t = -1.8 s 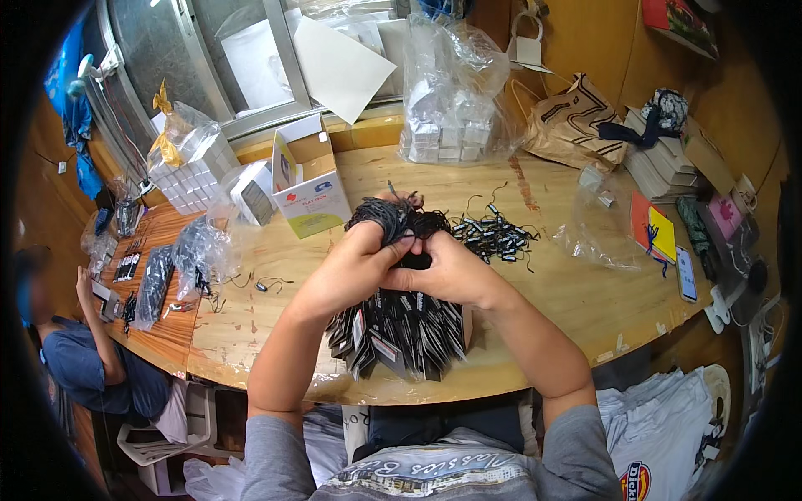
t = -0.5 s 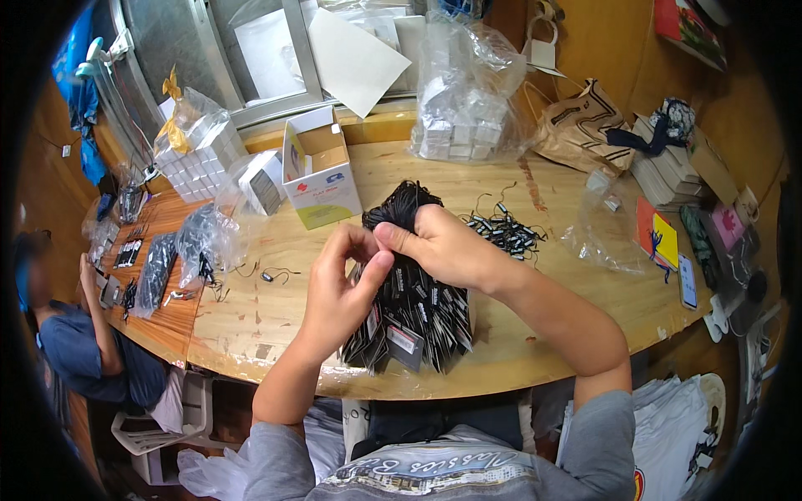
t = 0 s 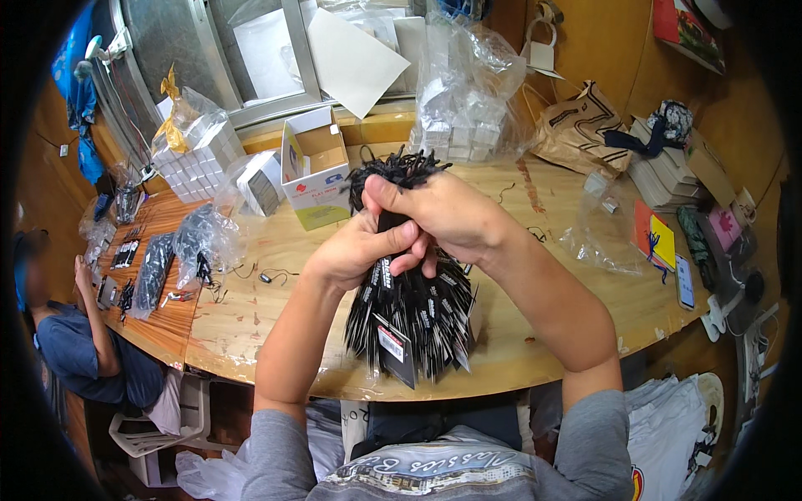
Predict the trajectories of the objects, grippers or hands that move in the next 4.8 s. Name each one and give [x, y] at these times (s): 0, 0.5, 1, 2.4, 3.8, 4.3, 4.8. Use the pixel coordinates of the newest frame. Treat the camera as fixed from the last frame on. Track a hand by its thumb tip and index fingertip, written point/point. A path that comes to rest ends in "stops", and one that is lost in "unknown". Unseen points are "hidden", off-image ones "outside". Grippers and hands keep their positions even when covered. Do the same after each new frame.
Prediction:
bundle of black hang tags with strings: [409, 294] [270, 280] [245, 304] [386, 311] [393, 320] stops
rubber band: hidden [514, 299] [514, 299] [497, 265] [401, 227] [412, 229] [417, 224]
left hand: [415, 230]/[412, 249] [170, 204]/[192, 188] [165, 246]/[160, 249] [360, 210]/[358, 238] [401, 228]/[415, 240] [398, 230]/[408, 249] [410, 235]/[416, 257]
right hand: [366, 185]/[373, 221] [438, 173]/[421, 148] [421, 305]/[415, 301] [507, 270]/[510, 268] [416, 217]/[419, 216] [450, 202]/[437, 197] [450, 208]/[447, 194]

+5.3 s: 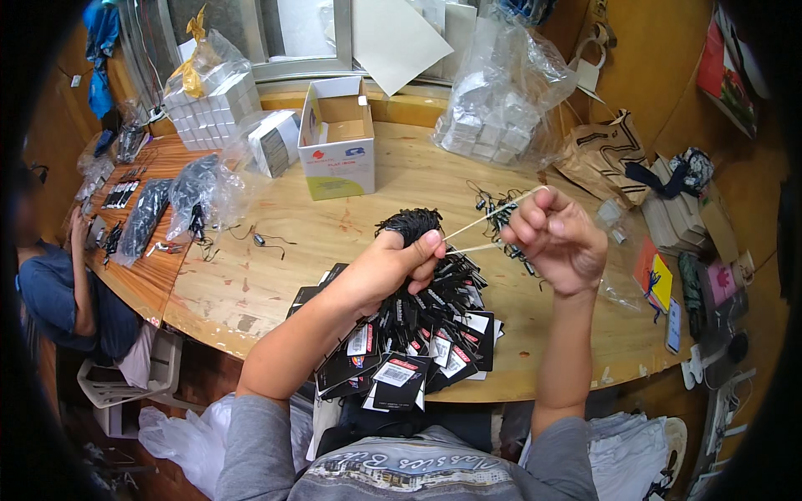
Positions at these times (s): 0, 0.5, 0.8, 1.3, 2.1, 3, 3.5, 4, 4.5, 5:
bundle of black hang tags with strings: [407, 319] [403, 318] [403, 319] [403, 312] [401, 307] [415, 327] [414, 316] [418, 305] [410, 292] [417, 302]
rubber band: [489, 228] [467, 243] [498, 246] [519, 195] [455, 251] [470, 201] [491, 244] [466, 224] [440, 205] [429, 223]
left hand: [440, 229]/[438, 257] [429, 219]/[431, 250] [440, 239]/[433, 267] [416, 208]/[431, 237] [400, 194]/[402, 221] [459, 278]/[460, 241] [460, 240]/[472, 222] [448, 228]/[463, 194] [447, 146]/[441, 153] [417, 208]/[438, 200]
right hand: [546, 233]/[534, 203] [504, 249]/[491, 265] [577, 209]/[563, 227] [515, 200]/[490, 169] [521, 281]/[502, 290] [488, 181]/[465, 168] [481, 238]/[456, 209] [449, 249]/[433, 199] [430, 193]/[416, 199] [417, 220]/[412, 225]

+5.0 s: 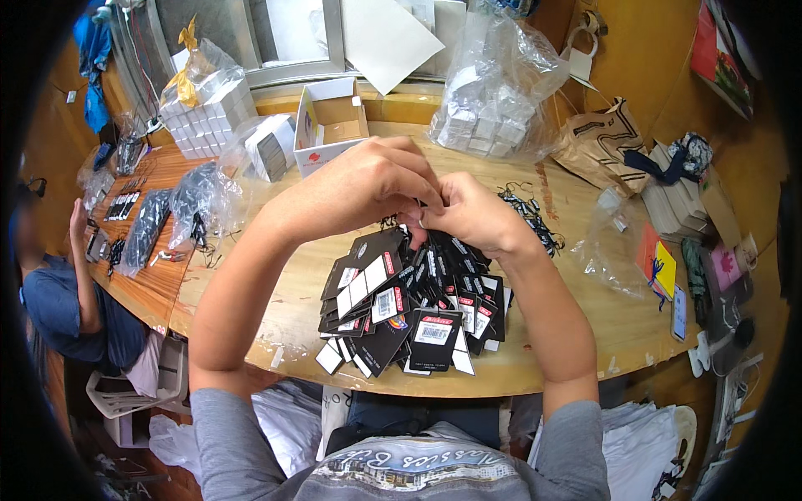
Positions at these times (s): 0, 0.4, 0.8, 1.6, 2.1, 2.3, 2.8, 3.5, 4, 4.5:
bundle of black hang tags with strings: [414, 298] [410, 313] [409, 293] [399, 296] [400, 284] [397, 284] [402, 290] [407, 294] [402, 282] [415, 264]
rubber band: [421, 219] [403, 226] [384, 233] [399, 206] [355, 191] [373, 193] [419, 208] [430, 236] [451, 215] [440, 180]
left hand: [408, 204]/[428, 196] [404, 258]/[405, 247] [368, 259]/[359, 245] [384, 192]/[387, 238] [356, 187]/[373, 164] [375, 189]/[403, 167] [435, 214]/[426, 211] [437, 222]/[443, 219] [387, 204]/[400, 199] [406, 172]/[413, 150]
right hand: [409, 217]/[405, 222] [411, 258]/[404, 253] [429, 208]/[414, 200] [427, 195]/[422, 184] [451, 158]/[449, 151] [431, 171]/[438, 150] [488, 107]/[499, 87] [456, 225]/[458, 218] [482, 221]/[484, 220] [474, 180]/[470, 179]

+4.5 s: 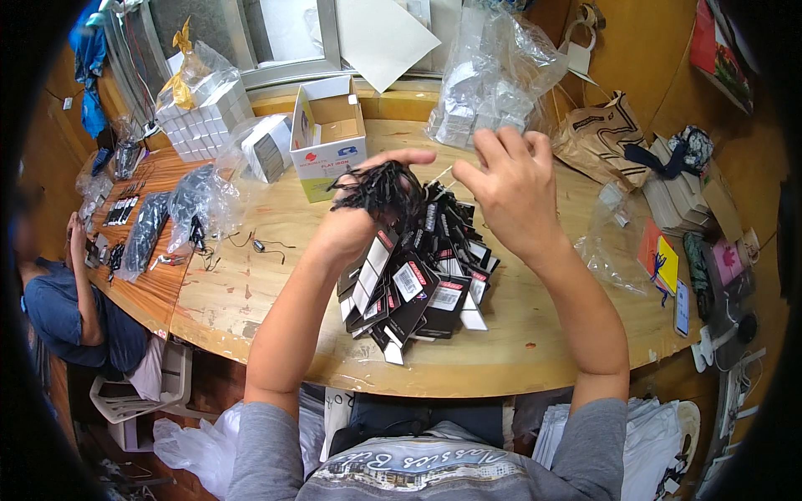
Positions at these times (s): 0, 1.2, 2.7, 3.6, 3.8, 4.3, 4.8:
bundle of black hang tags with strings: [416, 266] [671, 260] [593, 268] [566, 146] [523, 82] [392, 40] [549, 46]
open white cardboard box: [328, 140] [328, 140] [328, 140] [363, 173] [368, 182] [360, 160] [360, 160]
single black hang tag with string: hidden hidden hidden hidden hidden [384, 199] [388, 260]
left hand: [407, 171]/[414, 148] [522, 247]/[530, 238] [639, 257]/[632, 194] [408, 221]/[410, 210] [381, 265]/[389, 257] [363, 168]/[353, 124] [387, 162]/[451, 174]
right hand: [476, 178]/[472, 178] [766, 182]/[738, 166] [643, 189]/[643, 184] outside unknown

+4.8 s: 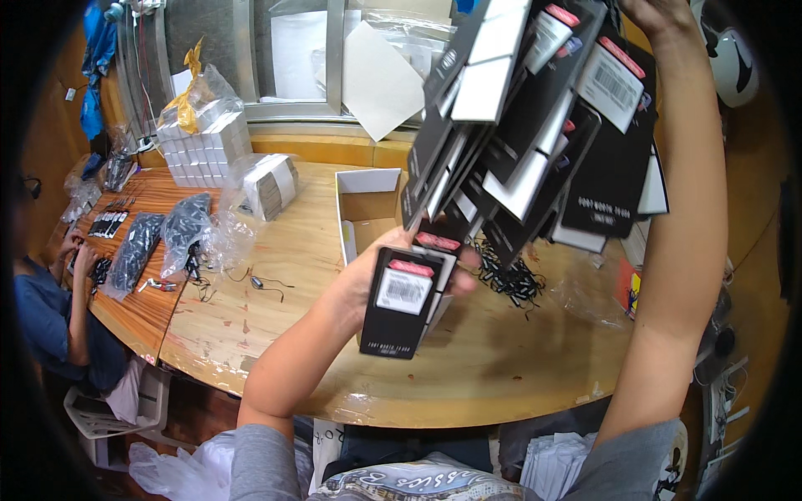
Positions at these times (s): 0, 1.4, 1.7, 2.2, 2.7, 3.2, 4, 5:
bundle of black hang tags with strings: [539, 119] [573, 217] [650, 254] [679, 316] [530, 331] [417, 336] [444, 338] [444, 338]
single black hang tag with string: [432, 269] [387, 304] [387, 304] [387, 304] [256, 306] [255, 342] [349, 346] [353, 353]
single black hang tag with string: [399, 303] [547, 338] [556, 341] [538, 344] [247, 294] [254, 319] [419, 342] [400, 366]
left hand: [407, 219]/[454, 230] [456, 287]/[452, 292] [539, 344]/[544, 346] [526, 292]/[525, 296] [183, 176]/[189, 165] [194, 225]/[194, 225] [408, 243]/[402, 241] [414, 225]/[414, 220]
right hand: outside [703, 81]/[692, 82] [739, 105]/[730, 110] [763, 172]/[751, 173] [665, 183]/[635, 172] [491, 278]/[488, 277] [408, 285]/[402, 248] [439, 216]/[441, 202]

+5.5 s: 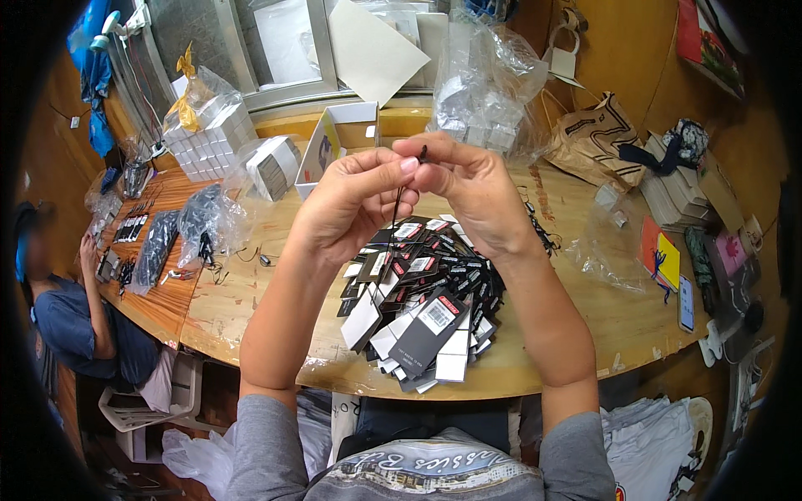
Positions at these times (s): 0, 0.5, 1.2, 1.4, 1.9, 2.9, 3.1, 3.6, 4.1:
bundle of black hang tags with strings: [424, 301] [429, 306] [428, 288] [454, 281] [362, 311] [344, 310] stops
single black hang tag with string: [361, 319] [543, 284] [568, 326] [568, 325] [551, 327] hidden hidden hidden hidden
single black hang tag with string: [368, 326] [553, 303] [556, 316] [553, 317] [532, 322] hidden hidden hidden hidden
left hand: [402, 162]/[409, 166] [498, 255]/[506, 246] [411, 217]/[422, 211] [455, 202]/[450, 195] [308, 264]/[299, 261] [303, 283]/[300, 283] [304, 282]/[299, 280] [297, 276]/[294, 265] [299, 280]/[297, 277]
right hand: [417, 176]/[401, 148] [749, 173]/[712, 130] [588, 240]/[588, 231] [590, 233]/[589, 223] [541, 235]/[532, 225] [295, 268]/[293, 260] [304, 271]/[304, 267] stops

